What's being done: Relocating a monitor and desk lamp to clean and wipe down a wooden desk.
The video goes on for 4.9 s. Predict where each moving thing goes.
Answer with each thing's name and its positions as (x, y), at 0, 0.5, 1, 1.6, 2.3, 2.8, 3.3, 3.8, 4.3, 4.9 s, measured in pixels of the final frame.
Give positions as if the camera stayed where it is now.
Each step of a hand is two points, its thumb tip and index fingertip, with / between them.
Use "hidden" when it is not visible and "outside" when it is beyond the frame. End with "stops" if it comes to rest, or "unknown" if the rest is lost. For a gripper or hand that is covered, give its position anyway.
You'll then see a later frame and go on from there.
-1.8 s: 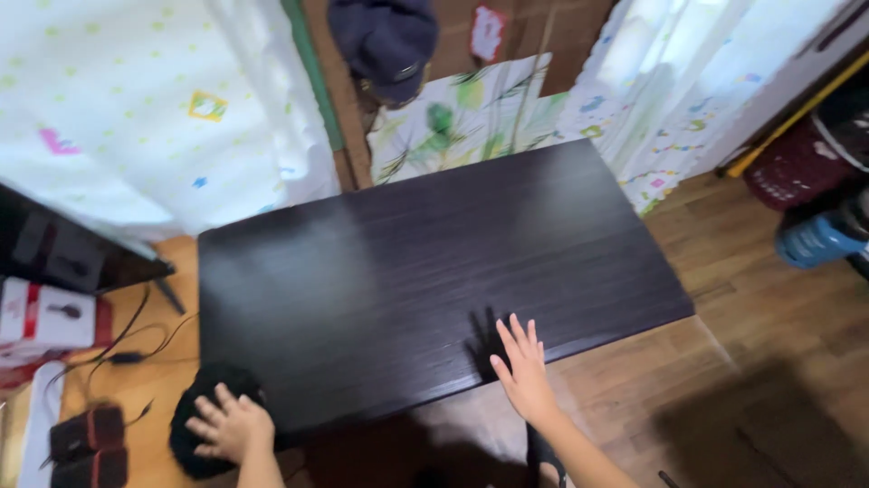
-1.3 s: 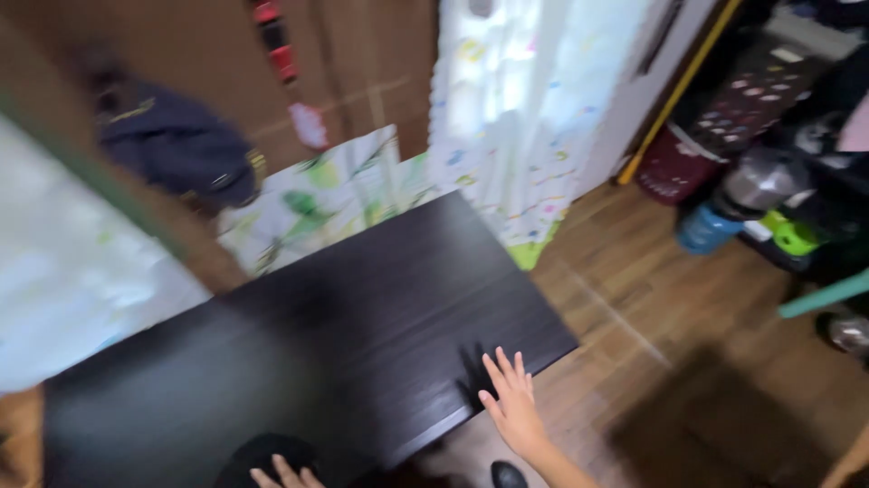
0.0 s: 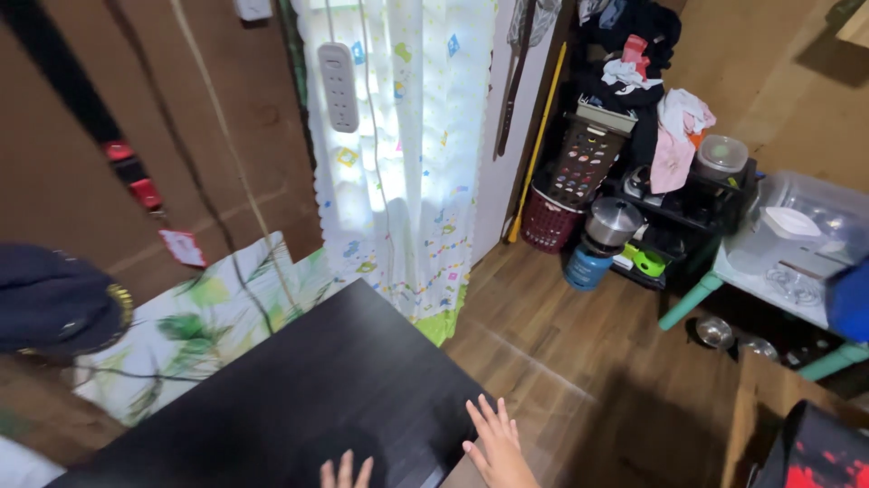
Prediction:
round black cloth: (346, 458) hidden hidden (325, 386) outside outside outside (176, 482) (344, 455) outside
right hand: (465, 448)/(470, 405) outside/(365, 484) outside/(333, 468) (356, 401)/(346, 365) outside outside outside outside outside/(321, 467) outside

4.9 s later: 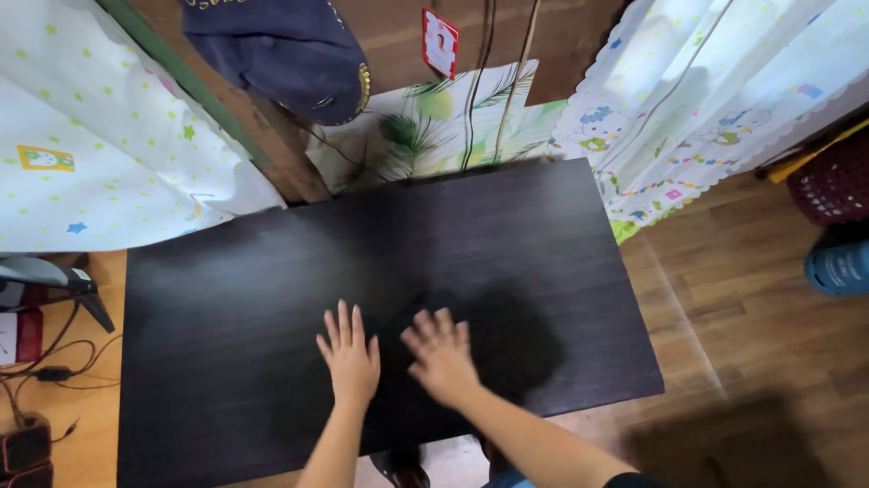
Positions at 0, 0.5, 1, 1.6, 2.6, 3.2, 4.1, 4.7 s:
round black cloth: (433, 327) (607, 312) (376, 387) (434, 400) outside outside outside outside
left hand: (374, 337)/(352, 308) (359, 353)/(337, 321) (329, 419)/(308, 385) (398, 436)/(411, 395) outside outside outside outside
right hand: (422, 363)/(419, 324) (577, 313)/(601, 286) (360, 415)/(363, 375) (432, 413)/(417, 386) outside outside outside outside

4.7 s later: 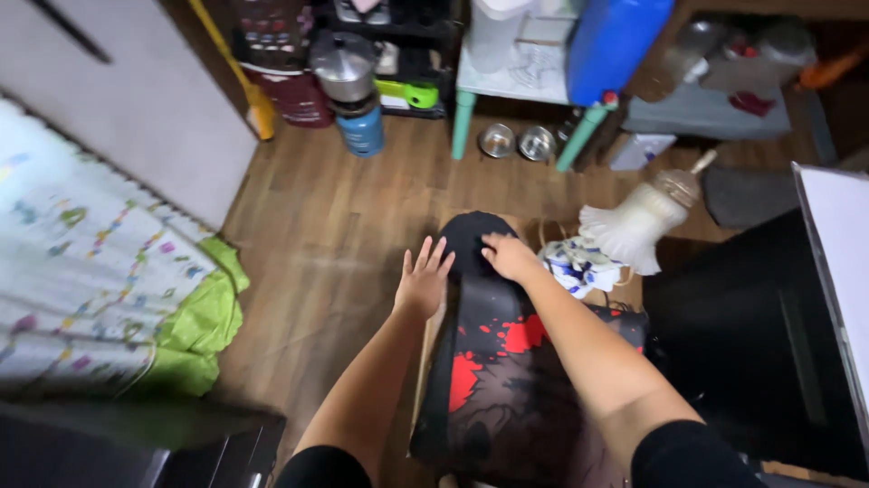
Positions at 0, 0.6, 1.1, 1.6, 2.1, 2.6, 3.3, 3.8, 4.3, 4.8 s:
round black cloth: (474, 241) (454, 253) hidden hidden hidden hidden hidden hidden hidden hidden
left hand: (437, 283)/(453, 255) (201, 442)/(130, 434) outside outside outside unknown
right hand: (484, 252)/(483, 238) (270, 345)/(247, 312) outside outside outside unknown

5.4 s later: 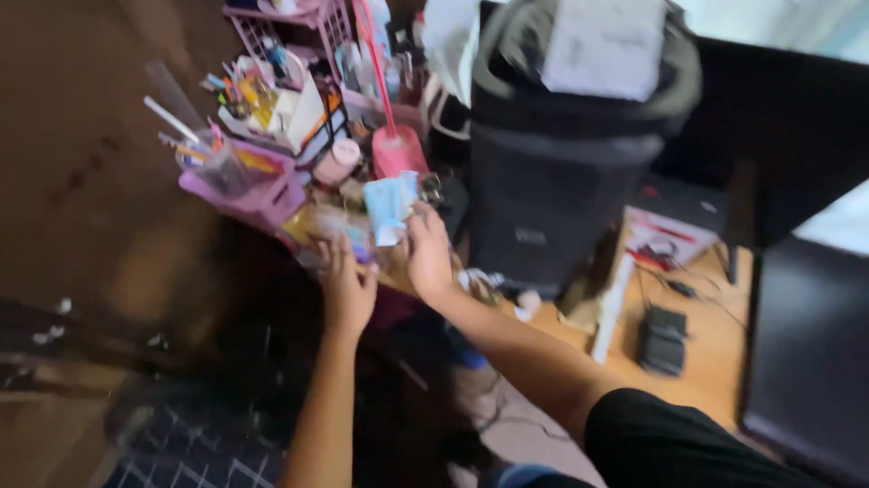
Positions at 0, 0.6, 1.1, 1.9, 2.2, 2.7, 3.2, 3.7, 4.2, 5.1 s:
light blue tissue pack: (390, 207) (550, 390) (811, 484) (846, 399) (792, 358) (690, 312) (687, 318) (676, 326) (684, 323) (667, 313)
white tissue sheet: hidden hidden hidden hidden hidden (831, 318) outside outside (811, 357) (857, 339)
left hand: (374, 269)/(345, 234) (443, 340)/(462, 326) (704, 430)/(698, 412) (771, 392)/(769, 377) (740, 356)/(740, 344) (672, 315)/(669, 304) (666, 303)/(673, 280) (697, 327)/(667, 286) (698, 304)/(692, 304) (836, 289)/(828, 283)
right hand: (408, 235)/(408, 220) (535, 400)/(539, 388) outside (863, 419)/(860, 395) (825, 369)/(827, 364) outside/(868, 324) outside outside (849, 364)/(841, 352) outside

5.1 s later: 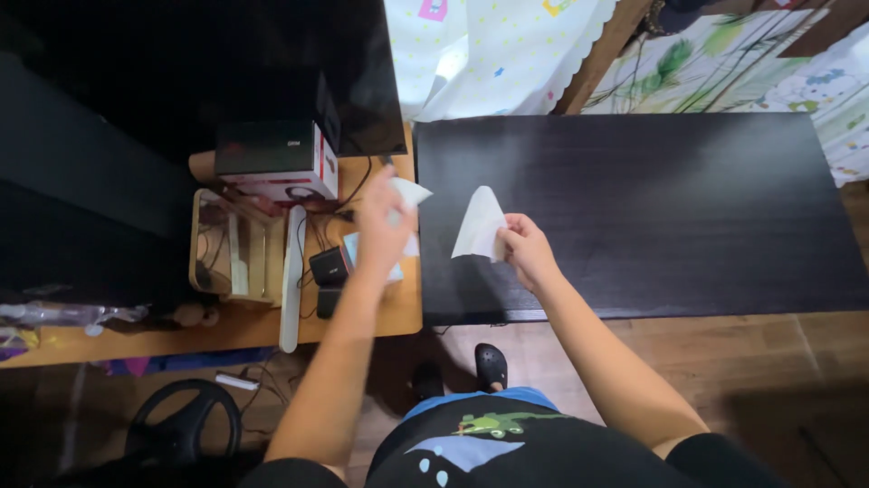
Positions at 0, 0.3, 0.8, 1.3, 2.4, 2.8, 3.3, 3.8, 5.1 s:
white tissue sheet: (481, 226) (534, 262) (558, 270) (592, 262) (593, 274) (608, 269) (760, 245) (790, 246) outside
white tissue sheet: (407, 202) (438, 271) (462, 284) (477, 280) (463, 275) (476, 282) (648, 250) (652, 258) (790, 207)
left hand: (413, 209)/(402, 208) (484, 279)/(482, 275) (487, 287)/(466, 256) (510, 282)/(482, 255) (483, 279)/(470, 254) (498, 282)/(480, 260) (674, 255)/(657, 231) (674, 265)/(662, 240) (815, 223)/(808, 198)
right hand: (499, 228)/(497, 221) (562, 262)/(564, 253) (532, 280)/(539, 247) (561, 281)/(562, 251) (565, 284)/(567, 256) (580, 285)/(585, 253) (735, 253)/(744, 226) (757, 251)/(775, 228) (838, 228)/(848, 199)

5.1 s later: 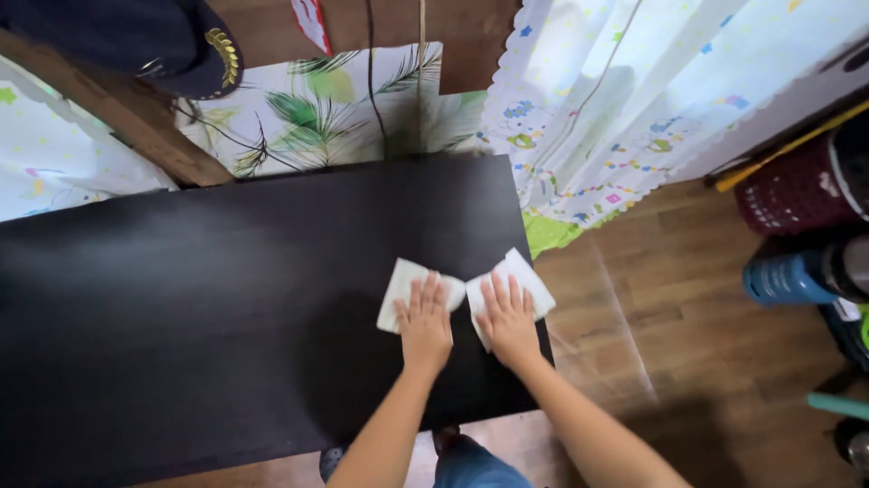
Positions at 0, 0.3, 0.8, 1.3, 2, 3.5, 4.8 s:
white tissue sheet: (511, 297) (497, 203) (480, 209) (458, 337) (452, 341) (418, 268) (379, 192)
white tissue sheet: (418, 297) (405, 221) (392, 219) (399, 345) (392, 323) (380, 275) (310, 207)
left hand: (447, 314)/(440, 284) (435, 226)/(418, 200) (416, 231)/(408, 202) (411, 372)/(423, 343) (392, 351)/(390, 328) (403, 314)/(394, 273) (350, 231)/(319, 201)
right hand: (478, 316)/(486, 282) (465, 221)/(473, 188) (457, 224)/(462, 193) (456, 356)/(441, 333) (456, 361)/(455, 343) (414, 304)/(407, 271) (367, 223)/(367, 189)

